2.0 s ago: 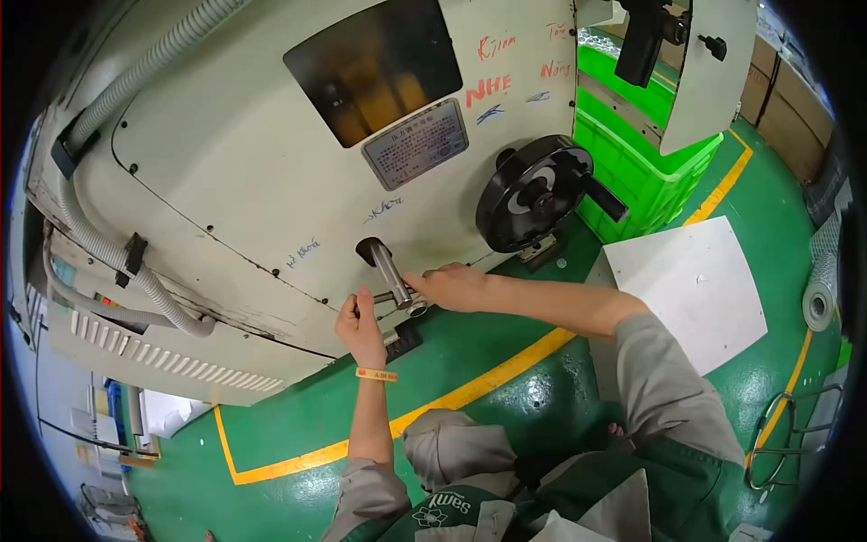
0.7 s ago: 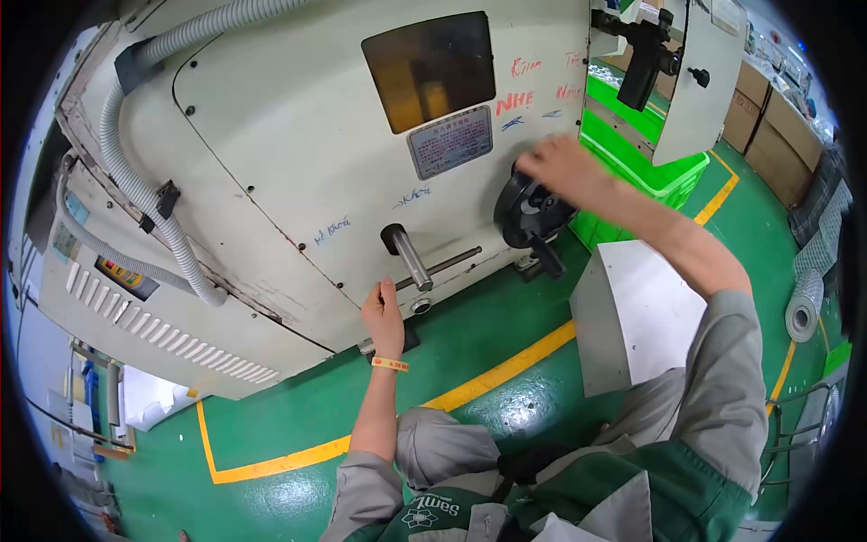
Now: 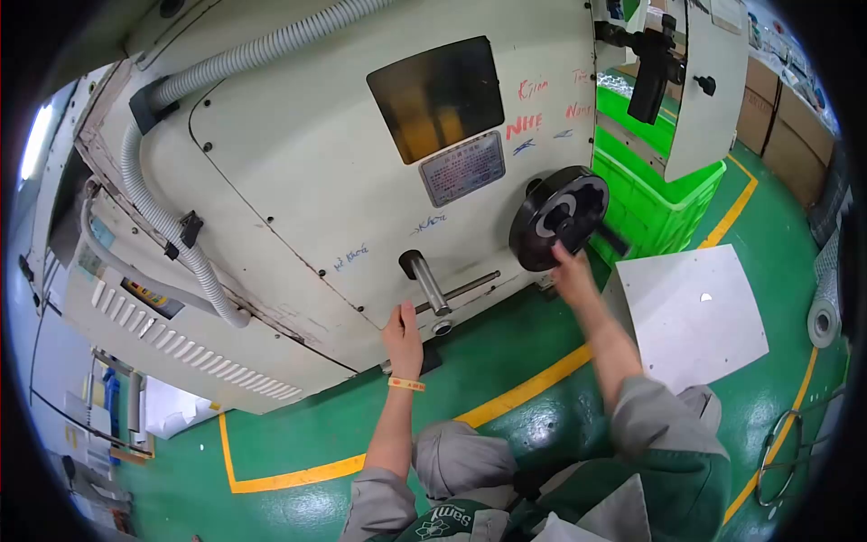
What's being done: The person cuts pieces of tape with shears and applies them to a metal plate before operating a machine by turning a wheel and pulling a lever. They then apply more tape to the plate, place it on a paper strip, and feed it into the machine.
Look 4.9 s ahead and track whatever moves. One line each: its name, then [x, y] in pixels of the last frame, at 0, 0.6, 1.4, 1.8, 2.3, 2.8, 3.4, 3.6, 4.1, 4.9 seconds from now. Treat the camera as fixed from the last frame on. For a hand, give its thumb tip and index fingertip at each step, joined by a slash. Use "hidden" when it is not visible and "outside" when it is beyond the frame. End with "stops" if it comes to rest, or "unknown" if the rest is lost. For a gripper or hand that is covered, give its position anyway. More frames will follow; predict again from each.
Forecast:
left hand: [406, 302]/[410, 322] [438, 293]/[433, 310] [248, 410]/[243, 402] unknown
right hand: [554, 244]/[554, 237] [506, 299]/[477, 263] [682, 379]/[668, 375] unknown

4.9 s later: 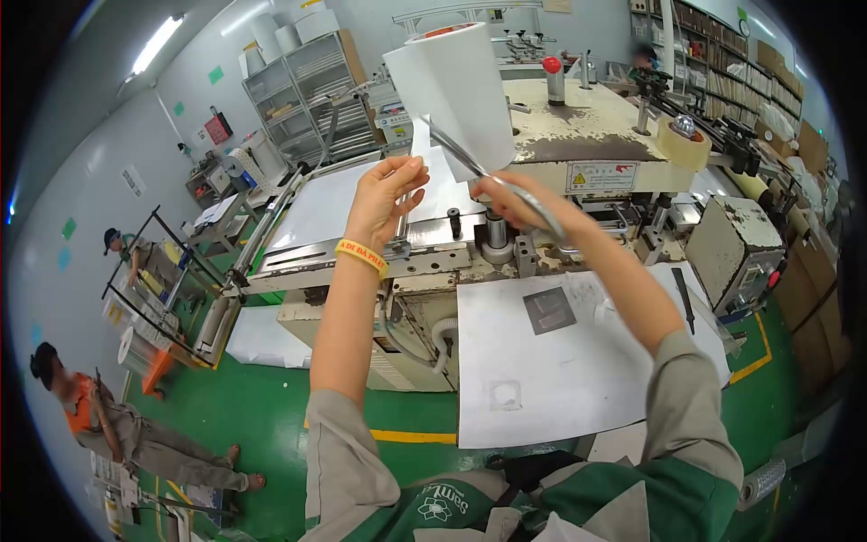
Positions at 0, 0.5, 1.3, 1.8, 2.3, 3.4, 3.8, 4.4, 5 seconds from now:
large metal shears: [489, 178] [492, 147] [621, 261] [628, 281] [548, 232] [501, 115] [637, 316] [638, 340] [671, 344]
white tape roll: [454, 98] [452, 103] [471, 103] stops
small white tape piece: [420, 140] [415, 146] [545, 298] stops
small white tape piece: hidden hidden hidden hidden hidden [420, 146] [544, 321] [552, 320] [552, 321]
left hand: [416, 159]/[415, 162] [408, 161]/[406, 165] [541, 302]/[528, 298] [547, 304]/[532, 295] [439, 141]/[432, 138] [410, 146]/[410, 146] [546, 316]/[543, 313] [544, 310]/[530, 286] [544, 338]/[525, 294]
right hand: [481, 179]/[478, 195] [481, 168]/[509, 173] [617, 296]/[627, 264] [628, 316]/[634, 282] [540, 255]/[541, 243] [486, 144]/[527, 133] [636, 349]/[641, 322] [654, 354]/[652, 326] [541, 315]/[555, 288]

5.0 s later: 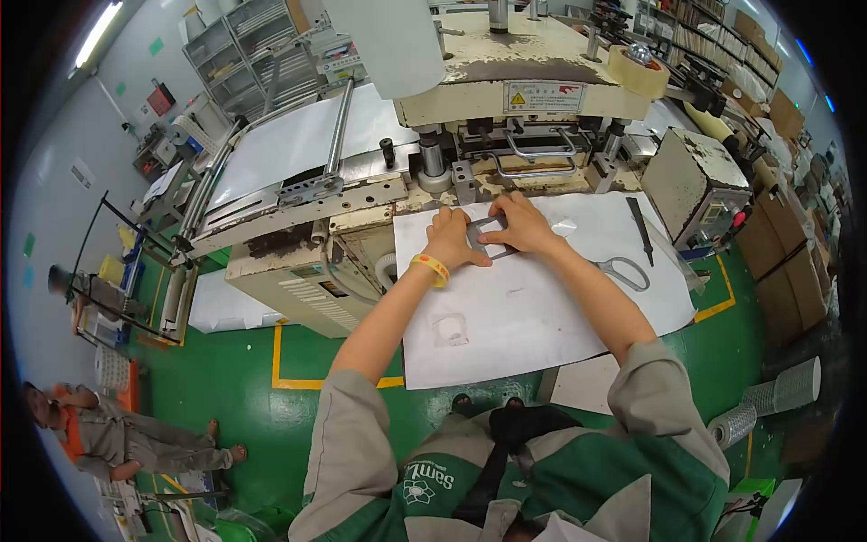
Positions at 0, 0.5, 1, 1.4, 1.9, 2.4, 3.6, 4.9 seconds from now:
square metal plate: [490, 238] [528, 257] [575, 258] [574, 245] [577, 248] [569, 253] stops
small white tape piece: [489, 228] [527, 243] [580, 248] [577, 236] [583, 240] [573, 244] [580, 248] [572, 249]
small white tape piece: [496, 249] [528, 272] [577, 281] [580, 265] [583, 269] [578, 271] [581, 276] [591, 257]
left hand: [488, 267]/[465, 222] [515, 272]/[511, 261] [559, 285]/[557, 268] [559, 277]/[554, 264] [574, 284]/[566, 267] [565, 284]/[560, 271] [570, 286]/[567, 276] [560, 287]/[555, 277]
right hand: [484, 243]/[497, 215] [525, 242]/[525, 230] [589, 268]/[600, 246] [583, 299]/[583, 282] [592, 291]/[594, 283] [592, 292]/[591, 285] [594, 291]/[600, 288] [608, 256]/[608, 250]

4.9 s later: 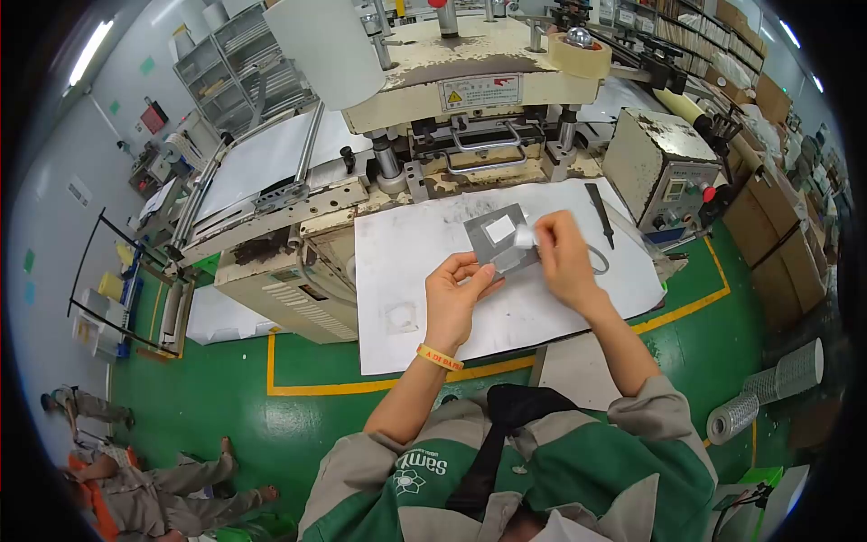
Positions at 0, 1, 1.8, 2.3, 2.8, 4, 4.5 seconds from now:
square metal plate: [501, 240] [513, 251] [381, 258] [385, 261] [400, 266] [453, 259] [458, 275]
small white tape piece: [500, 229] [516, 240] hidden hidden hidden hidden hidden
left hand: [490, 267]/[488, 258] [514, 278]/[509, 268] [372, 284]/[367, 278] [372, 285]/[370, 278] [387, 292]/[380, 281] [457, 284]/[443, 277] [463, 285]/[453, 278]
right hand: [542, 234]/[543, 229] [530, 255]/[532, 251] [561, 218]/[565, 217] [514, 214]/[518, 206] [539, 190]/[540, 190] [631, 299]/[628, 297] [561, 409]/[558, 405]

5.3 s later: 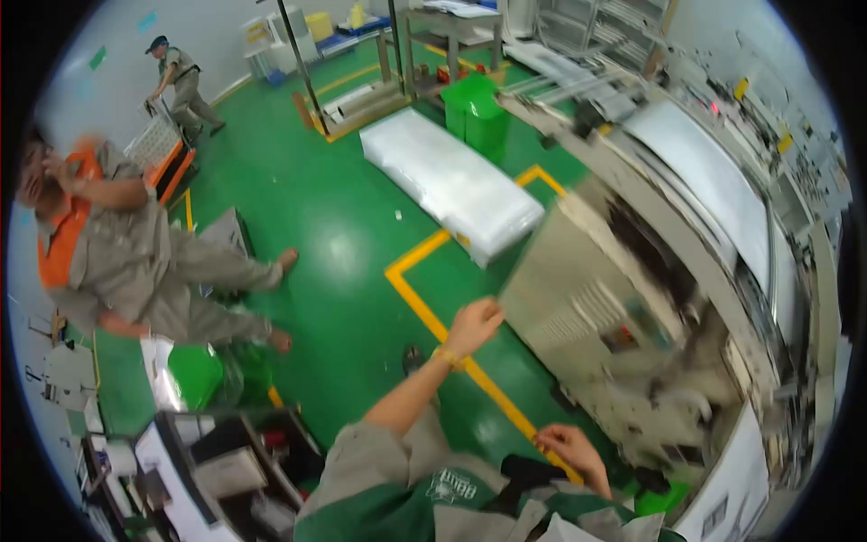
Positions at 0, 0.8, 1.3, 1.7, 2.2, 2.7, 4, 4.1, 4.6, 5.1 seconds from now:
paper strip with handwriting: hidden [435, 207] [437, 205] [405, 161] [388, 129] [571, 440] [732, 529] stops
left hand: [502, 316]/[499, 312] [425, 200]/[425, 202] [424, 192]/[424, 194] [391, 158]/[391, 157] [322, 98]/[339, 96] [401, 410]/[429, 406] [699, 532]/[739, 506] [700, 532]/[737, 508] [704, 540]/[742, 514] outside/[742, 530]
right hand: [540, 439]/[537, 438] [451, 212]/[452, 216] [450, 210]/[461, 209] [445, 205]/[458, 201] [376, 128]/[378, 128] [579, 481]/[592, 465] [748, 528]/[759, 515] [747, 536]/[757, 525] outside [725, 535]/[731, 522]

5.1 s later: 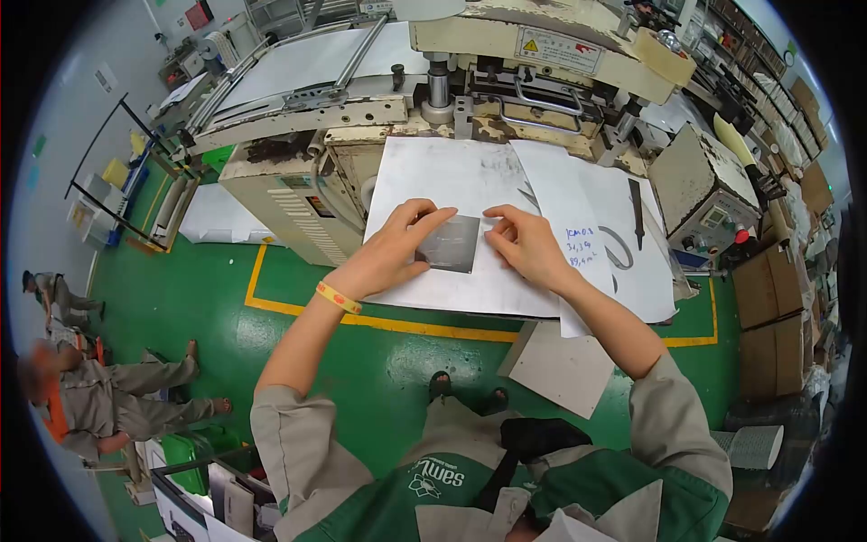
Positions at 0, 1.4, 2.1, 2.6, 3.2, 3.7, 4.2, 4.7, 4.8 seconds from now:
square metal plate: [448, 243] [464, 236] [705, 310] [722, 326] [560, 137] [586, 96] hidden hidden hidden
left hand: [420, 265]/[452, 212] [440, 264]/[429, 222] [607, 340]/[586, 303] [680, 347]/[665, 310] [392, 238]/[375, 213] [392, 264]/[386, 229] stops
right hand: [488, 242]/[489, 225] [664, 207]/[666, 201] [700, 302]/[705, 300] [716, 326]/[705, 317] [591, 155]/[586, 158] [584, 112]/[580, 112] [587, 94]/[578, 93] [582, 87]/[575, 86] [582, 86]/[574, 85]

